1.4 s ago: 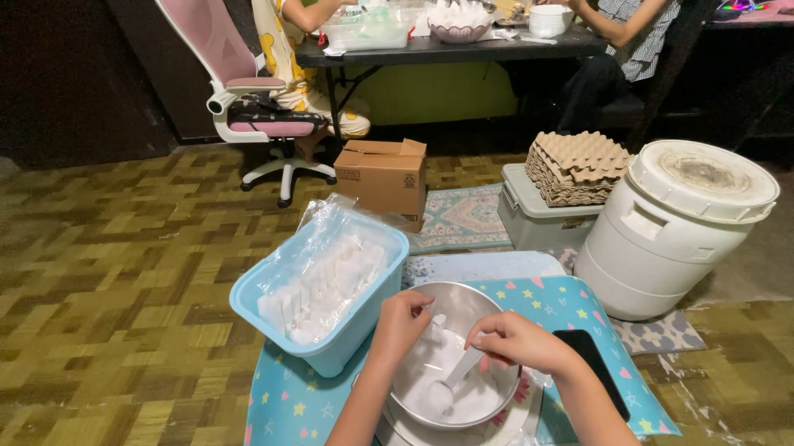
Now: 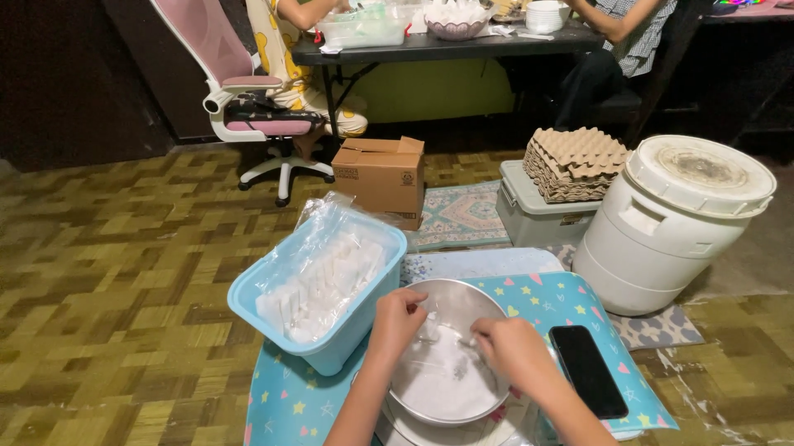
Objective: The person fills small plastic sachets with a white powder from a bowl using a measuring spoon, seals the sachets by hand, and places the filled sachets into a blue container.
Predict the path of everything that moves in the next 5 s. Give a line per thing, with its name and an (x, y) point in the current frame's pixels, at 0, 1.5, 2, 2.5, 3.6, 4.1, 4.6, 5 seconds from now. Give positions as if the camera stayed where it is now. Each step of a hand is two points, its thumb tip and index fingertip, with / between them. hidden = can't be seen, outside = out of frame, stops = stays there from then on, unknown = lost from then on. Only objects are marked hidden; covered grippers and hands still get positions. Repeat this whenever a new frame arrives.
white plastic measuring spoon: (469, 346) (444, 315) (467, 338) (446, 379) (445, 312) (472, 312) (459, 301) (453, 317)
right hand: (478, 337)/(475, 337) (456, 327)/(448, 315) (489, 331)/(484, 330) (457, 358)/(451, 372) (456, 319)/(449, 310) (500, 317)/(488, 310) (481, 305)/(475, 301) (477, 312)/(469, 309)

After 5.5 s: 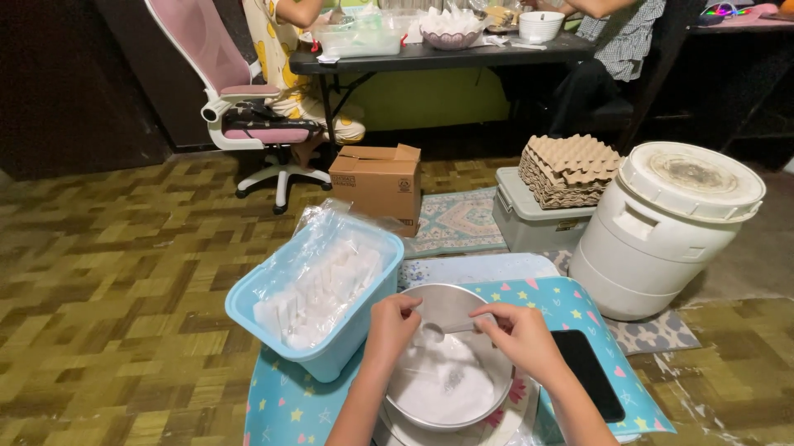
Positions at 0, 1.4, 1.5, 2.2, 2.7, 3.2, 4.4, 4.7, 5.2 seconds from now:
white plastic measuring spoon: (450, 330) (445, 314) (441, 316) (473, 380) stops
small clear plastic sachet: (423, 331) (422, 330) (422, 329) (421, 328) (419, 329) (444, 325) (434, 319) (434, 325) (436, 329)
left hand: (409, 316)/(422, 301) (412, 315)/(424, 301) (412, 313)/(422, 299) (409, 314)/(420, 295) (413, 309)/(422, 289) (447, 327)/(433, 279) (436, 311)/(434, 305) (436, 303)/(429, 297) (438, 302)/(431, 291)
right hand: (480, 320)/(471, 318) (462, 320)/(457, 310) (456, 327)/(451, 315) (482, 379)/(477, 377) (425, 325)/(422, 309) (440, 280)/(444, 278) (442, 286)/(436, 285) (436, 289)/(432, 287) (437, 296)/(440, 297)

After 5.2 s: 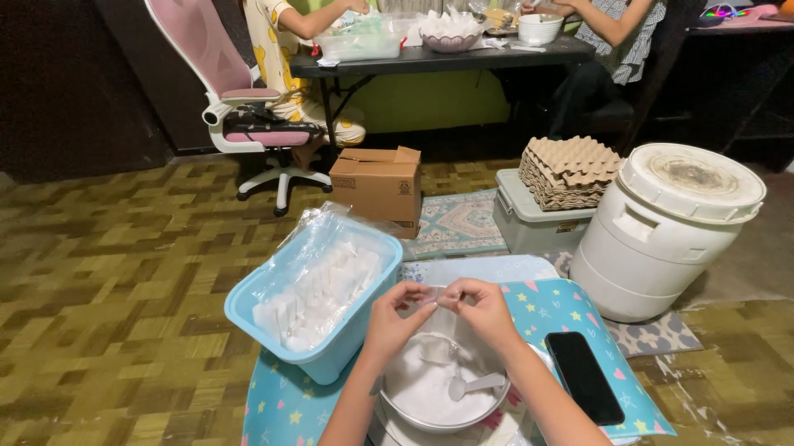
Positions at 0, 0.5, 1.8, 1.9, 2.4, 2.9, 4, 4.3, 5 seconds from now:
small clear plastic sachet: (435, 332) (431, 334) (431, 334) (433, 334) (440, 334) (445, 332) (434, 339) (433, 338) (455, 329)
left hand: (437, 305)/(430, 294) (434, 304)/(428, 305) (423, 295)/(423, 298) (424, 297)/(421, 292) (444, 327)/(438, 326) (447, 326)/(448, 325) (428, 300)/(423, 297) (426, 298)/(425, 298) (452, 358)/(447, 349)
right hand: (436, 299)/(440, 300) (438, 304)/(442, 305) (429, 311)/(430, 300) (431, 317)/(433, 310) (446, 291)/(446, 294) (449, 295)/(442, 295) (441, 302)/(444, 298) (437, 303)/(435, 288) (454, 285)/(451, 292)

